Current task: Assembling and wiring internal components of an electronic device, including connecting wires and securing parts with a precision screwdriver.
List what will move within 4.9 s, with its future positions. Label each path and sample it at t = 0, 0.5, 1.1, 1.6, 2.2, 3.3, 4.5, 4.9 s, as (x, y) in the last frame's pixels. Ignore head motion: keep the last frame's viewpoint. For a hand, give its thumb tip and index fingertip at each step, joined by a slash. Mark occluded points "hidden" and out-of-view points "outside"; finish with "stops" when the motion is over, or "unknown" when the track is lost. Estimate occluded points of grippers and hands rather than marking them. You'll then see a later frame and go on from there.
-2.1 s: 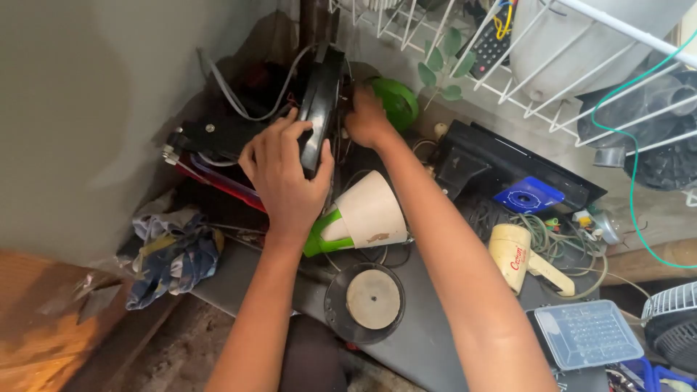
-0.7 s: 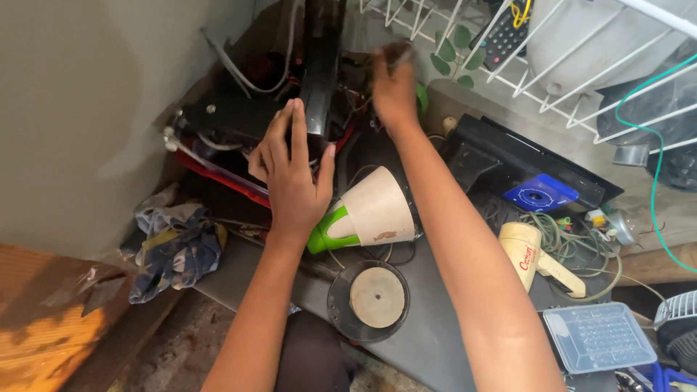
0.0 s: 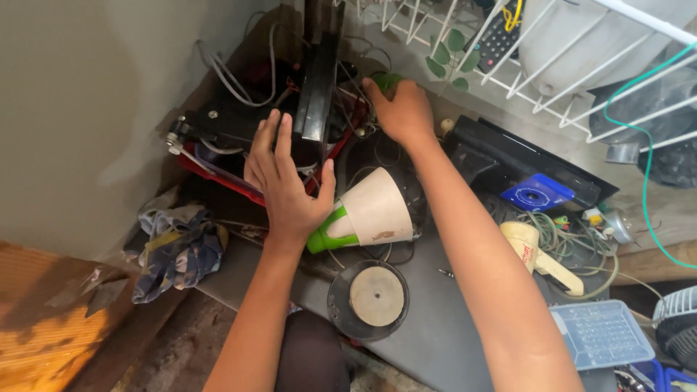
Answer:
round black disc with beige center: (374, 297) (374, 297) (374, 297) (374, 297) (372, 296) (475, 276) (488, 270) (487, 270)
left hand: (330, 158)/(288, 117) (411, 212)/(434, 189) (453, 228)/(470, 199) (445, 221)/(456, 213) (418, 209)/(428, 197) (494, 267)/(480, 240) (509, 312)/(513, 249) (502, 311)/(510, 249)
right hand: (370, 81)/(383, 113) (416, 164)/(419, 162) (501, 256)/(504, 235) (454, 285)/(459, 259) (364, 352)/(385, 265) (458, 330)/(504, 248) (520, 264)/(513, 252) (526, 262)/(509, 250)

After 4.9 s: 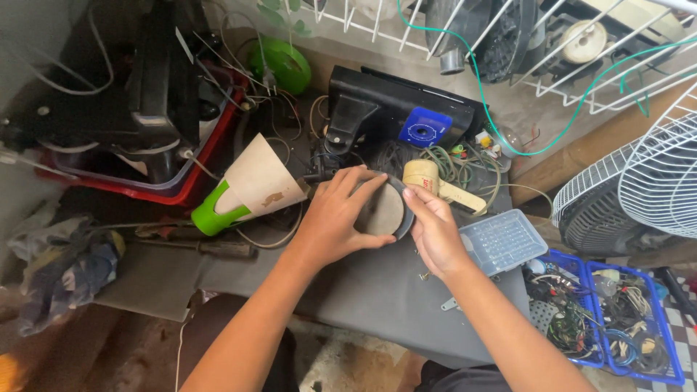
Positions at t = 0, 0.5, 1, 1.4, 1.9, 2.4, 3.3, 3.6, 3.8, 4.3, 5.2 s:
round black disc with beige center: (384, 209) (350, 242) (329, 255) stops
black fan base with blue panel: (394, 112) (394, 112) (394, 112) (394, 112) (399, 102) (405, 110) (406, 120) (403, 119) (397, 118) (402, 130) (402, 130)
small round metal motor: hidden hidden hidden hidden (338, 172) (364, 191) (364, 229) (348, 228) (353, 217) (371, 225) (395, 229)
left hand: (388, 241)/(383, 180) (312, 170)/(312, 143) (285, 177)/(284, 147) (283, 185)/(290, 151) (333, 195)/(329, 187) (376, 201)/(366, 183) (356, 237)/(372, 200) (345, 219)/(372, 199) (351, 223)/(366, 187) (377, 232)/(366, 199) (377, 218)/(381, 216)
right hand: (404, 190)/(390, 183) (373, 226)/(369, 217) (352, 217)/(363, 203) (335, 181)/(307, 155) (352, 165)/(348, 143) (373, 184)/(368, 161) (413, 190)/(384, 177) (397, 186)/(371, 170) (392, 191)/(367, 169) (388, 238)/(398, 215) (393, 233)/(393, 210)

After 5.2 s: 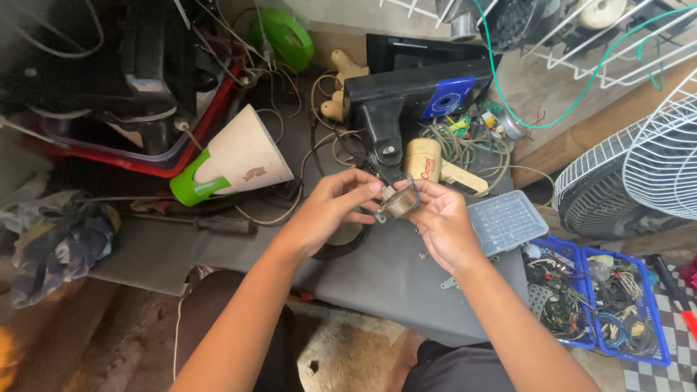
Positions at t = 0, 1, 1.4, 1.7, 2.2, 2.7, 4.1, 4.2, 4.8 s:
small round metal motor: (399, 201) (386, 199) (387, 196) (389, 199) (395, 199) (391, 193) (333, 171) (335, 167) (325, 154)
left hand: (383, 187)/(385, 188) (385, 223)/(391, 173) (385, 217)/(393, 171) (384, 218)/(394, 174) (393, 218)/(399, 180) (384, 210)/(403, 179) (360, 168)/(333, 156) (363, 164)/(334, 145) (344, 144)/(324, 141)
right hand: (396, 207)/(396, 184) (403, 199)/(401, 185) (415, 201)/(404, 184) (412, 197)/(401, 185) (407, 194)/(400, 189) (399, 203)/(405, 187) (385, 168)/(406, 146) (381, 161)/(405, 140) (369, 152)/(377, 133)

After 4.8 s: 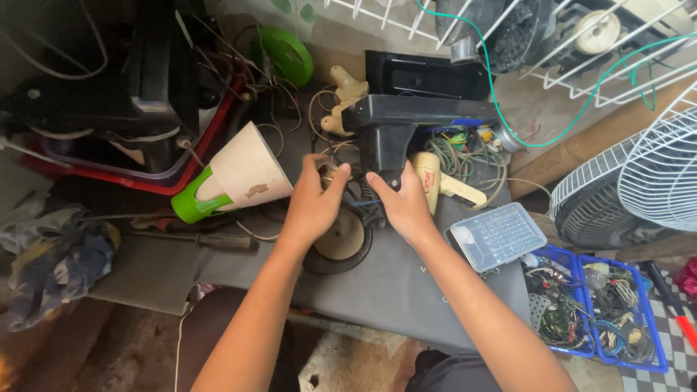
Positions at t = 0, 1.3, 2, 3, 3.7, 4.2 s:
black fan base with blue panel: (414, 120) (466, 143) (435, 127) (429, 140) (438, 174) (438, 174)
switch module with colored wires: hidden (502, 112) (502, 112) (461, 165) (436, 156) (432, 169)
left hand: (347, 165)/(326, 161) (432, 209)/(368, 118) (369, 154)/(375, 80) (464, 189)/(446, 143) (426, 173)/(426, 138) (433, 192)/(431, 160)
right hand: (370, 171)/(378, 153) (370, 168)/(392, 145) (421, 222)/(407, 212) (460, 181)/(468, 156) (454, 183)/(500, 159) (420, 192)/(420, 190)

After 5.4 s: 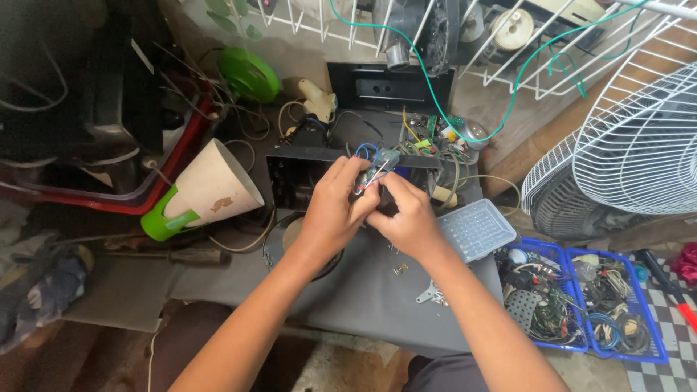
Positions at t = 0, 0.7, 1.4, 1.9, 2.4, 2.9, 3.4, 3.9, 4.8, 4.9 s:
black fan base with blue panel: (343, 176) (343, 176) (357, 181) (347, 164) (336, 155) (330, 153) (336, 148) (332, 144) (318, 146) (313, 148)
switch module with colored wires: (377, 170) (360, 156) (354, 149) (367, 150) (378, 161) (375, 156) (381, 158) (371, 156) (351, 179) (346, 182)
left hand: (376, 183)/(371, 170) (350, 176)/(350, 173) (341, 165)/(353, 169) (354, 179)/(367, 142) (376, 189)/(380, 171) (378, 184)/(379, 174) (372, 189)/(381, 182) (378, 199)/(370, 182) (382, 209)/(374, 184) (370, 203)/(369, 183)
right hand: (369, 191)/(371, 187) (367, 204)/(366, 195) (404, 184)/(417, 161) (412, 160)/(419, 180) (408, 166)/(408, 182) (404, 165)/(402, 180) (410, 162)/(407, 173) (411, 168)/(405, 184) (407, 170)/(404, 196) (404, 173)/(400, 200)

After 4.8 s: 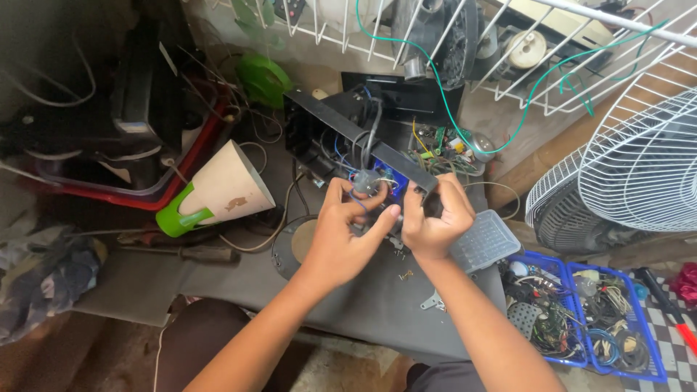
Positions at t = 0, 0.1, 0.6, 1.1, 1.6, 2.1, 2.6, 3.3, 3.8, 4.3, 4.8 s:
black fan base with blue panel: (357, 147) (355, 148) (336, 156) (305, 177) (301, 178) (294, 175) (293, 174) (296, 175) (303, 175) stops
small black control knob: hidden hidden hidden hidden (380, 200) (335, 209) (322, 207) (323, 207) (333, 213) stops
left hand: (396, 212)/(389, 188) (385, 206)/(384, 188) (354, 178)/(356, 195) (330, 212)/(314, 211) (321, 220)/(312, 211) (312, 225)/(305, 213) (314, 223)/(307, 212) (314, 225)/(309, 216) stops
right hand: (422, 176)/(417, 202) (419, 179)/(414, 205) (357, 208)/(382, 211) (309, 260)/(339, 237) (381, 207)/(384, 185) (332, 223)/(329, 198) (325, 220)/(318, 196) (327, 219)/(327, 192) (332, 204)/(339, 191) (338, 203)/(326, 191) (333, 206)/(327, 190)

